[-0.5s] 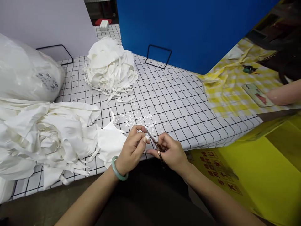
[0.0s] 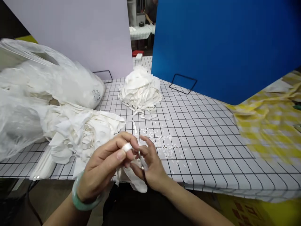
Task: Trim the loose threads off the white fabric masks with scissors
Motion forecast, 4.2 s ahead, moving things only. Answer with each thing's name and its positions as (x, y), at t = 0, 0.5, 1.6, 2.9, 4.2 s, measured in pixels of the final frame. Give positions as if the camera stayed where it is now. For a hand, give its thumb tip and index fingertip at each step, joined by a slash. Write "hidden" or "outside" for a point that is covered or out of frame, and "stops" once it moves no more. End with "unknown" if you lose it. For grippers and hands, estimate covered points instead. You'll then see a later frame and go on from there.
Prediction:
metal scissors with copper handles: (142, 163) (159, 44) (153, 145) (144, 141) (156, 160)
white fabric mask: (132, 176) (131, 78) (133, 87) hidden hidden
left hand: (122, 149)/(129, 159) (125, 47)/(117, 41) (161, 141)/(161, 129) (105, 142)/(109, 142) (140, 153)/(145, 160)
right hand: (133, 164)/(143, 138) (149, 53)/(158, 41) (155, 148)/(159, 141) (131, 151)/(138, 144) (149, 171)/(158, 166)

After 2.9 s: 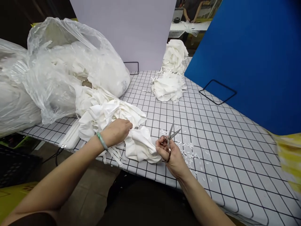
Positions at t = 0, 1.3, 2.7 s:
metal scissors with copper handles: (169, 139) (179, 162) (189, 170)
white fabric mask: (140, 144) (146, 140) (153, 142)
left hand: (128, 130)/(131, 131) (169, 150)/(172, 159) (186, 159)/(190, 168)
right hand: (155, 146)/(160, 141) (171, 170)/(180, 168) (180, 171)/(197, 184)

